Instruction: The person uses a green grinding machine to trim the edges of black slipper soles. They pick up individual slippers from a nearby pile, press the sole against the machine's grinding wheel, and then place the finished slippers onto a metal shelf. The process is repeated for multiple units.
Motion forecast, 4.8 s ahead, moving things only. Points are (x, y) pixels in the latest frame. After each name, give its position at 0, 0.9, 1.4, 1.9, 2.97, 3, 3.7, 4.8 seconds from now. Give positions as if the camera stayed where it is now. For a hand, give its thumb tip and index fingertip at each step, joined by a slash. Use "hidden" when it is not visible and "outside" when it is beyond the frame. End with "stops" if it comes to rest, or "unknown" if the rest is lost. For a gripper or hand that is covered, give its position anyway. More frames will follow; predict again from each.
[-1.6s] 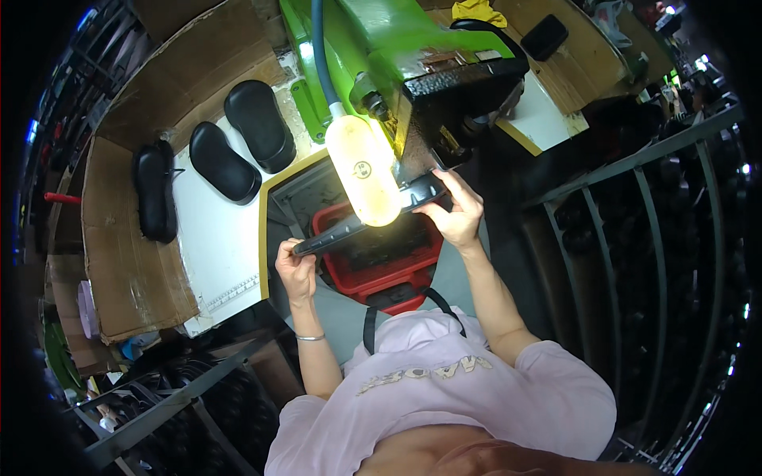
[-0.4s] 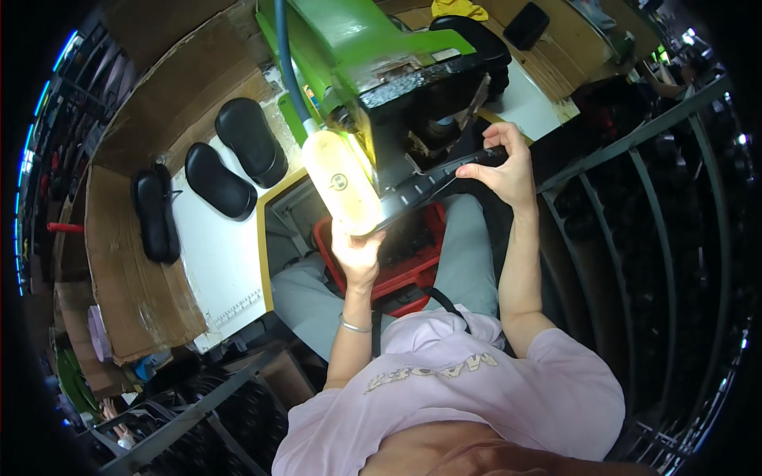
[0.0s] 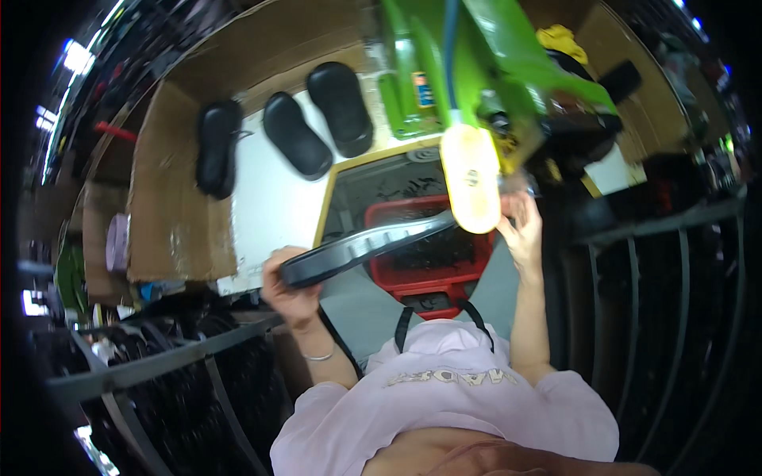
black slipper sole: (381, 242) (271, 172) (360, 256) (262, 135) (288, 133) stops
black slipper sole: (217, 146) (217, 146) (217, 146) (217, 146) (210, 242) (217, 246) (499, 206) (450, 210)
left hand: (325, 282)/(293, 262) (290, 235)/(281, 226) (344, 333)/(353, 333) (292, 191)/(293, 175) (208, 285)/(192, 287) (218, 301)/(197, 305) (459, 230)/(442, 199) (413, 224)/(397, 212)
right hand: (485, 219)/(504, 193) (463, 237)/(463, 231) (397, 188)/(405, 173) (459, 261)/(464, 267) (453, 282)/(454, 269) (450, 278)/(450, 265) (540, 202)/(568, 171) (467, 209)/(507, 178)

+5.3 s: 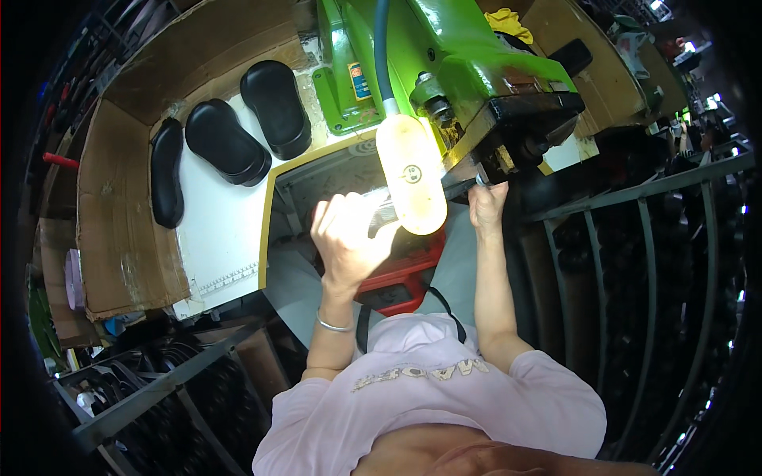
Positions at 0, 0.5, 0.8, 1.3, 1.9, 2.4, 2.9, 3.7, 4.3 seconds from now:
black slipper sole: (429, 193) (394, 208) (437, 191) (422, 201) (433, 192) (377, 227) (422, 199) (463, 195) (290, 254)
left hand: (394, 220)/(375, 205) (359, 227)/(347, 216) (408, 210)/(401, 198) (423, 211)/(408, 197) (375, 224)/(354, 202) (314, 274)/(304, 250) (409, 234)/(390, 200) (422, 223)/(399, 201) (251, 314)/(221, 297)
right hand: (470, 174)/(488, 149) (427, 199)/(457, 170) (423, 205)/(448, 177) (451, 196)/(453, 179) (490, 182)/(517, 155) (425, 217)/(455, 173) (416, 220)/(442, 177) (509, 186)/(524, 179) (407, 223)/(423, 199)

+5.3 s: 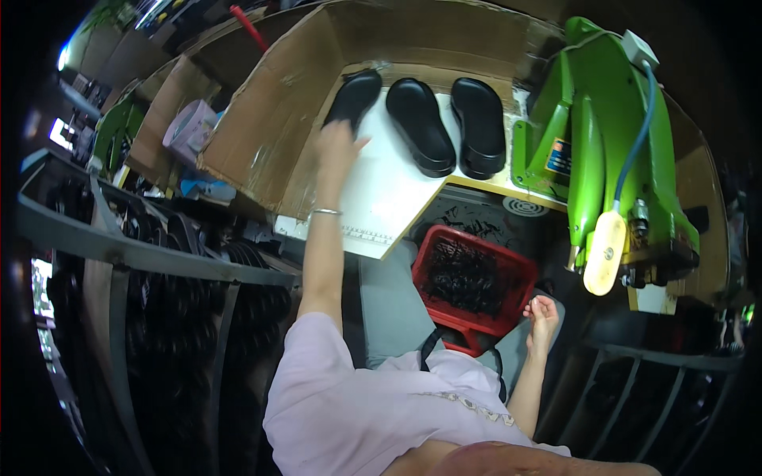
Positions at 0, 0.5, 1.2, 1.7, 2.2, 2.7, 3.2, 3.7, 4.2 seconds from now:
black slipper sole: (351, 105) (352, 232) (580, 289) (547, 273) (534, 273) (552, 279) (549, 283) (561, 294) (557, 285)
left hand: (374, 152)/(354, 140) (360, 294)/(354, 285) (527, 292)/(523, 255) (484, 272)/(472, 247) (491, 277)/(493, 260) (540, 283)/(540, 269) (551, 283)/(549, 275) (538, 286)/(539, 270) (554, 285)/(550, 279)
right hand: (535, 301)/(537, 298) (514, 301)/(516, 297) (607, 307)/(630, 288) (566, 284)/(605, 265) (528, 277)/(588, 261) (540, 293)/(543, 275) (507, 305)/(503, 288) (557, 318)/(571, 305) (526, 306)/(532, 296)

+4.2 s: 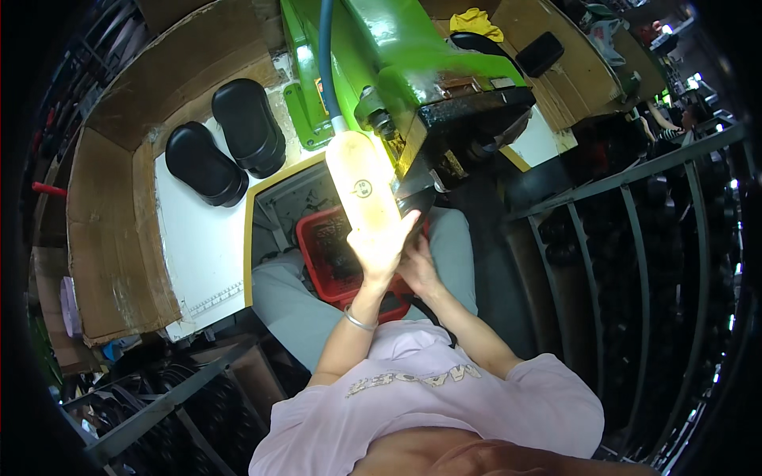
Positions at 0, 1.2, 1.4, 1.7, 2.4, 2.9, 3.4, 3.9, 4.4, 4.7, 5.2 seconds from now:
black slipper sole: (413, 211) (437, 194) (424, 199) (411, 206) (421, 210) (425, 196) (385, 222) (377, 228) (382, 222) (398, 211) (408, 208)
left hand: (408, 214)/(397, 213) (422, 207)/(392, 195) (380, 217)/(359, 218) (341, 240)/(323, 237) (323, 222)/(329, 229) (372, 219)/(362, 214) (321, 253)/(310, 241) (319, 237)/(321, 237) (369, 233)/(351, 219) (387, 228)/(367, 212) (399, 226)/(373, 210)
right hand: (409, 242)/(412, 226) (464, 188)/(477, 170) (466, 189)/(484, 170) (452, 196)/(477, 167) (472, 201)/(507, 170) (472, 183)/(497, 157) (434, 207)/(453, 175) (417, 214)/(434, 186) (396, 223)/(416, 192) (395, 227)/(413, 187) (445, 199)/(444, 192)

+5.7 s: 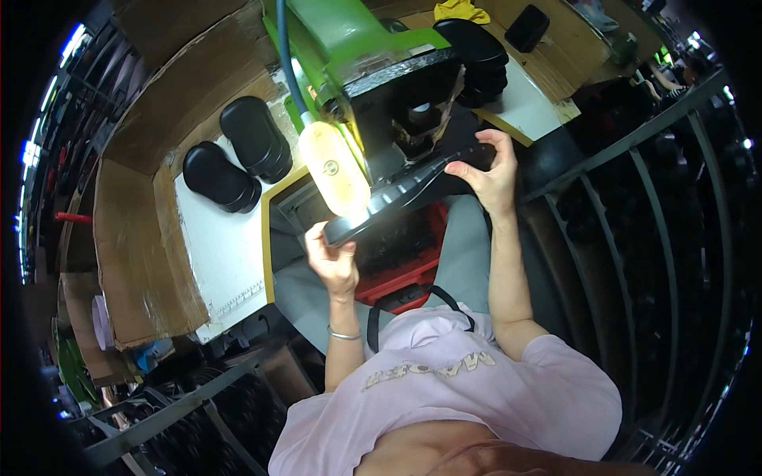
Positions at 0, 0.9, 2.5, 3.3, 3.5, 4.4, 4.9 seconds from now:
black slipper sole: (407, 190) (208, 180) (220, 172) stops
double stack of black slipper soles: (472, 56) (472, 56) (472, 56) (519, 81) (585, 181) (615, 319) hidden
left hand: (350, 241)/(325, 224) (234, 208)/(228, 191) (432, 143)/(409, 133) (443, 100)/(439, 115) (514, 186)/(501, 191) (580, 282)/(567, 283) (601, 258)/(593, 259)
right hand: (447, 168)/(478, 136) (413, 224)/(414, 203) (523, 100)/(517, 100) (533, 83)/(515, 82) (584, 201)/(575, 192) (605, 327)/(592, 327) (616, 286)/(612, 288)

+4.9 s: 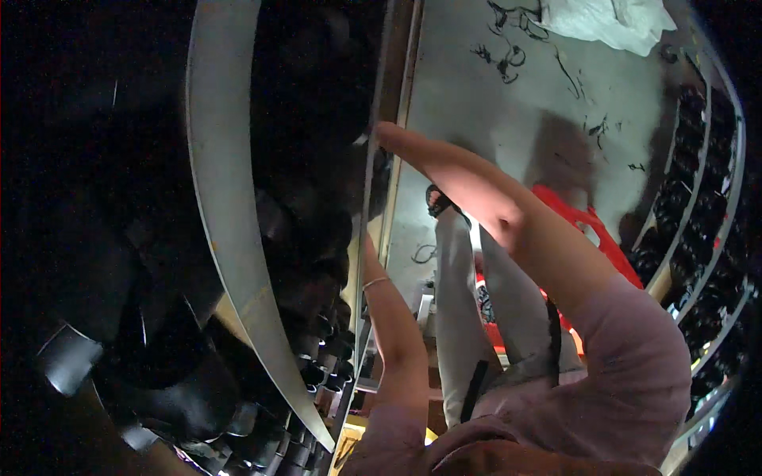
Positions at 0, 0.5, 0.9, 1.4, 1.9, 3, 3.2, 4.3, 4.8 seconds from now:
black slipper sole: (526, 465) (526, 465) (526, 465) (526, 465) (526, 465) (542, 459) (550, 443) hidden hidden
black slipper sole: (545, 450) (545, 450) (545, 450) (545, 450) (545, 450) (562, 438) (570, 421) hidden hidden
double stack of black slipper soles: (539, 457) (539, 457) (539, 457) (539, 457) (539, 457) (553, 447) (562, 431) hidden hidden
left hand: (337, 225)/(341, 208) (438, 284)/(443, 276) (484, 353)/(482, 337) (590, 355)/(595, 348) (555, 431)/(558, 418) (581, 411)/(581, 408) (590, 385)/(584, 379) (383, 130)/(379, 124) (532, 114)/(537, 110)
right hand: (326, 164)/(320, 131) (514, 221)/(511, 218) (571, 177)/(574, 180) (432, 243)/(429, 230) (541, 347)/(535, 336) (564, 418)/(544, 408) (570, 398)/(549, 377) (373, 59)/(368, 41) (619, 126)/(623, 129)

